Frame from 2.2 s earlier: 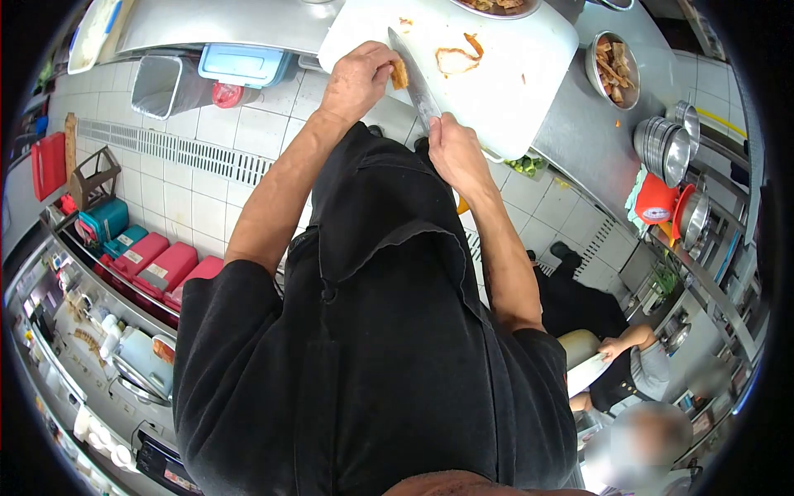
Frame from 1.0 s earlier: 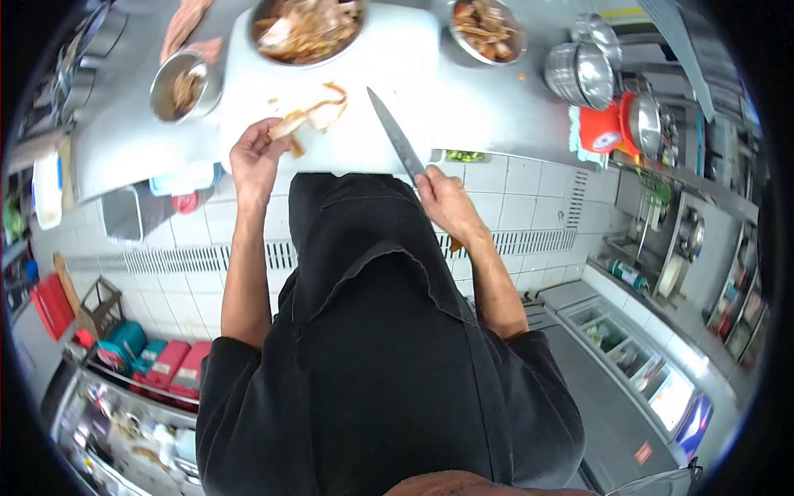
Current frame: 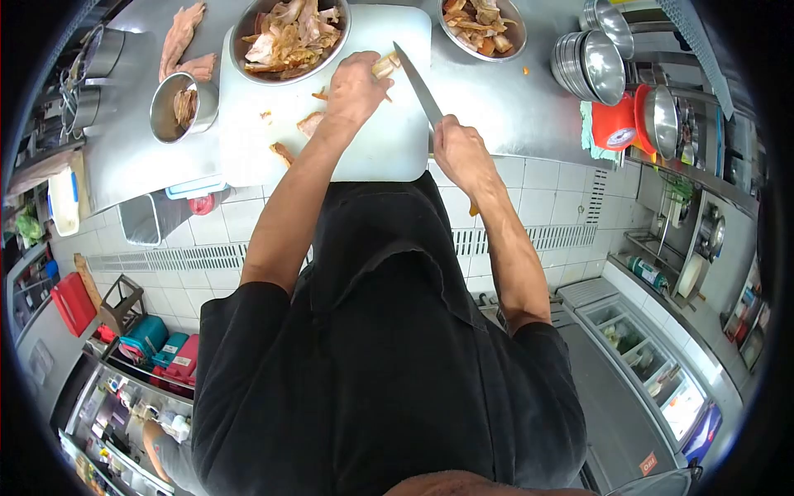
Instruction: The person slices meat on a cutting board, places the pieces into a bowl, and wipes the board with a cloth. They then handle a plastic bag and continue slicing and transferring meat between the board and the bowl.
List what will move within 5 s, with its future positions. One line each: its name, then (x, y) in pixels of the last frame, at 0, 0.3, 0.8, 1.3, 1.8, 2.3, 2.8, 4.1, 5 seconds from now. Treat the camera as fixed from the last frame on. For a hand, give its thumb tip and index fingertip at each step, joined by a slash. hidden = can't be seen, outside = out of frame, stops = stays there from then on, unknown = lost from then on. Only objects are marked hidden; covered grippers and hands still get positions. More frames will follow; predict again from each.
knife with yellow handle: (432, 114) (463, 142) (476, 178) (364, 195) (315, 189) (293, 162) (302, 162) (322, 183) (391, 162)
left hand: (387, 79)/(377, 56) (394, 71)/(405, 56) (483, 11)/outside (267, 162)/(264, 150) (274, 157)/(273, 147) (273, 157)/(273, 148) (271, 157)/(272, 150) (274, 163)/(281, 145) (252, 154)/(238, 137)
right hand: (440, 130)/(448, 136) (468, 161)/(471, 171) (475, 191)/(473, 207) (374, 205)/(389, 214) (326, 205)/(339, 206) (306, 184)/(313, 179) (316, 183)/(320, 176) (314, 180)/(323, 187) (383, 170)/(389, 181)

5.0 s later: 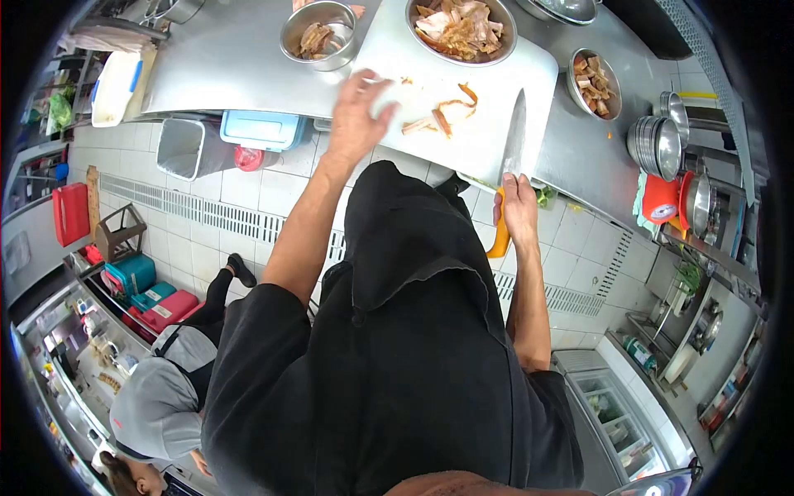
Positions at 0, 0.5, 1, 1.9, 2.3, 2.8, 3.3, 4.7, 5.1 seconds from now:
knife with yellow handle: (511, 169) (506, 115) stops
small straight-sided steel pot: (319, 36) (326, 41) (411, 91) (300, 57) (300, 57) (300, 57) (300, 57) (257, 111) (350, 300)
pink cloth: (325, 4) (325, 4) (325, 4) (325, 4) (325, 6) outside (485, 106) (591, 161) (591, 161)
bunch of meat strips: (314, 40) (324, 46) (363, 66) (427, 106) stops
left hand: (394, 107)/(389, 85) (320, 62)/(307, 65) (376, 107)/(409, 116) (306, 106)/(264, 80) outside outside (491, 184)/(500, 141) (234, 125)/(232, 116) (336, 308)/(339, 299)
right hand: (505, 172)/(504, 185) (517, 166)/(534, 152) (540, 205)/(554, 198) (534, 229)/(544, 221) (542, 285)/(550, 283) (547, 292)/(552, 290) (515, 129)/(472, 115) (543, 253)/(548, 252) (509, 292)/(509, 293)

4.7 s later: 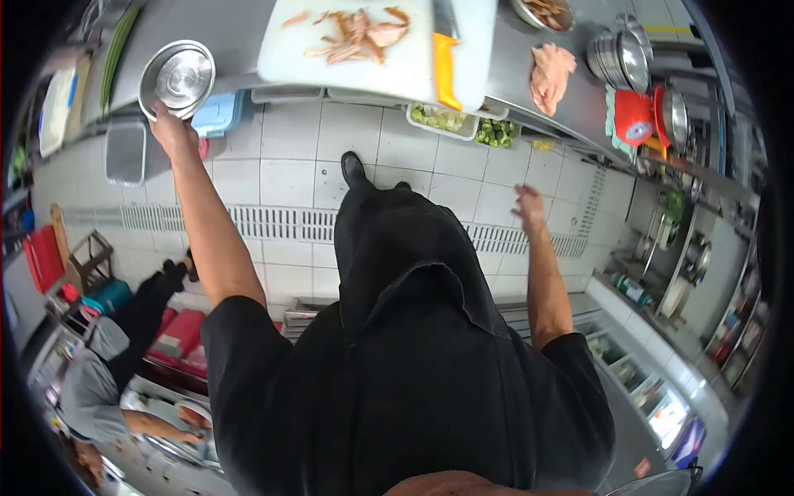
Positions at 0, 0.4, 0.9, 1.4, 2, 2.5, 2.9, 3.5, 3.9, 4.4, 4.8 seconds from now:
small straight-sided steel pot: (177, 81) (317, 273) (339, 322) (237, 288) (207, 261) (196, 231) (237, 198) (348, 293) (453, 337) (293, 254) (387, 311)
pale green cloth: hidden hidden hidden (244, 67) (255, 78) (265, 88) (269, 180) (414, 300) (481, 311) (556, 321) (439, 350)
left hand: (157, 102)/(156, 95) (303, 285)/(306, 275) (325, 334)/(328, 325) (223, 304)/(232, 292) (187, 269)/(201, 260) (178, 238)/(181, 234) (257, 213)/(213, 196) (317, 331)/(345, 236) (440, 376)/(489, 365) (179, 349)/(205, 167) (369, 402)/(409, 250)
right hand: (516, 185)/(521, 185) (486, 236)/(486, 238) (466, 208)/(470, 204) (285, 80)/(301, 78) (282, 53)/(288, 50) (289, 76)/(290, 74) (266, 202)/(255, 192) (369, 315)/(340, 317) (446, 258)/(397, 248) (593, 315)/(590, 271) (381, 398)/(375, 341)

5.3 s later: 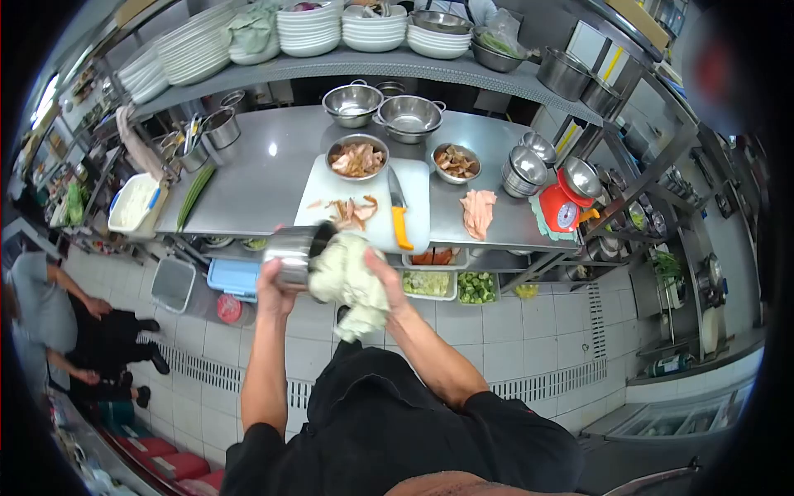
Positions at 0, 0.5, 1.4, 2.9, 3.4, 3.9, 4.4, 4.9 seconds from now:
small straight-sided steel pot: (296, 257) (286, 165) (253, 175) stops
pale green cloth: (347, 280) (328, 154) (462, 205) (460, 211) (460, 211) (460, 211) (460, 211) hidden
left hand: (274, 260)/(284, 231) (272, 158)/(278, 163) (236, 172)/(228, 185) (442, 240)/(446, 237) (489, 269)/(492, 268) (457, 263)/(459, 271) (399, 343)/(398, 352) (351, 386)/(352, 386)
right hand: (365, 251)/(341, 246) (328, 139)/(323, 137) (464, 188)/(464, 195) (479, 321)/(481, 328) (467, 351)/(464, 355) (495, 331)/(490, 330) (449, 268)/(446, 269) (348, 274)/(349, 274)

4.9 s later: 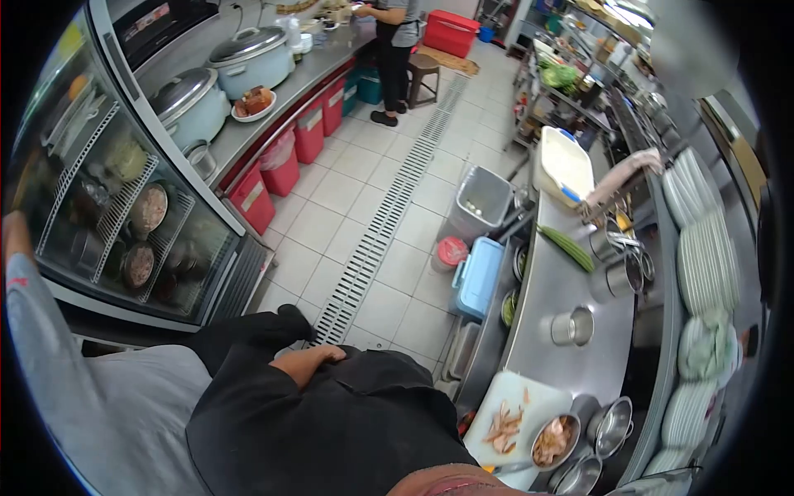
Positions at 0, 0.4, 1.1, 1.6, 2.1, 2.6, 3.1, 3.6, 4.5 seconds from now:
left hand: (340, 367)/(340, 365) (357, 313)/(351, 318) (350, 306)/(350, 318) (352, 313)/(355, 323) (337, 252)/(335, 265) (374, 178)/(377, 187) (380, 146)/(379, 154) (375, 125)/(376, 132) (383, 95)/(385, 104)
right hand: (449, 402)/(448, 402) (466, 330)/(465, 332) (476, 281)/(475, 285) (477, 270)/(476, 274) (464, 242)/(463, 247) (455, 168)/(456, 178) (436, 117)/(435, 120) (344, 32)/(345, 35) (270, 2)/(267, 4)

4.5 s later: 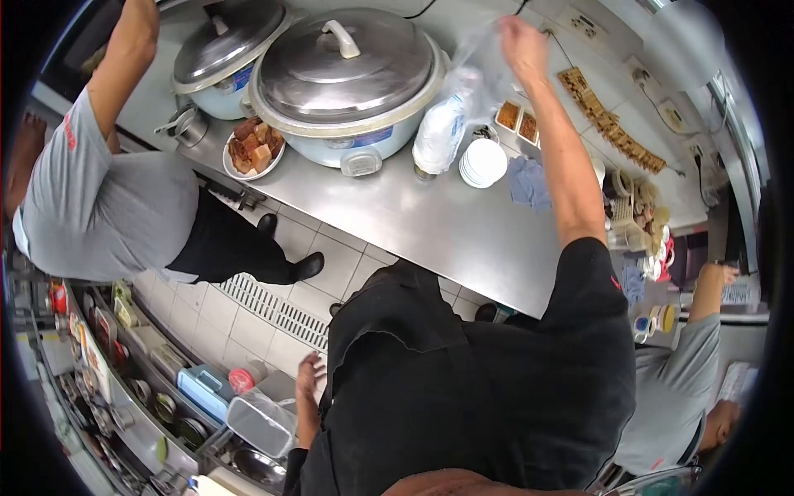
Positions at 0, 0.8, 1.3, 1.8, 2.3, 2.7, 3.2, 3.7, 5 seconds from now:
clear plastic bag: (486, 62) (289, 323) (216, 360) (257, 380) (333, 408) (363, 412) (314, 412) (208, 415) (102, 370)
left hand: (311, 354)/(316, 352) (283, 346)/(275, 346) (178, 382)/(180, 385) (274, 402)/(271, 399) (346, 413)/(348, 412) (376, 414)/(380, 413) (313, 430)/(320, 423) (211, 430)/(196, 436) (101, 388)/(94, 384)
right hand: (498, 25)/(498, 25) (279, 298)/(278, 297) (219, 395)/(181, 367) (255, 349)/(249, 346) (182, 73)/(183, 89) (166, 78)/(171, 87) (272, 357)/(279, 348) (198, 409)/(189, 407) (95, 361)/(96, 360)

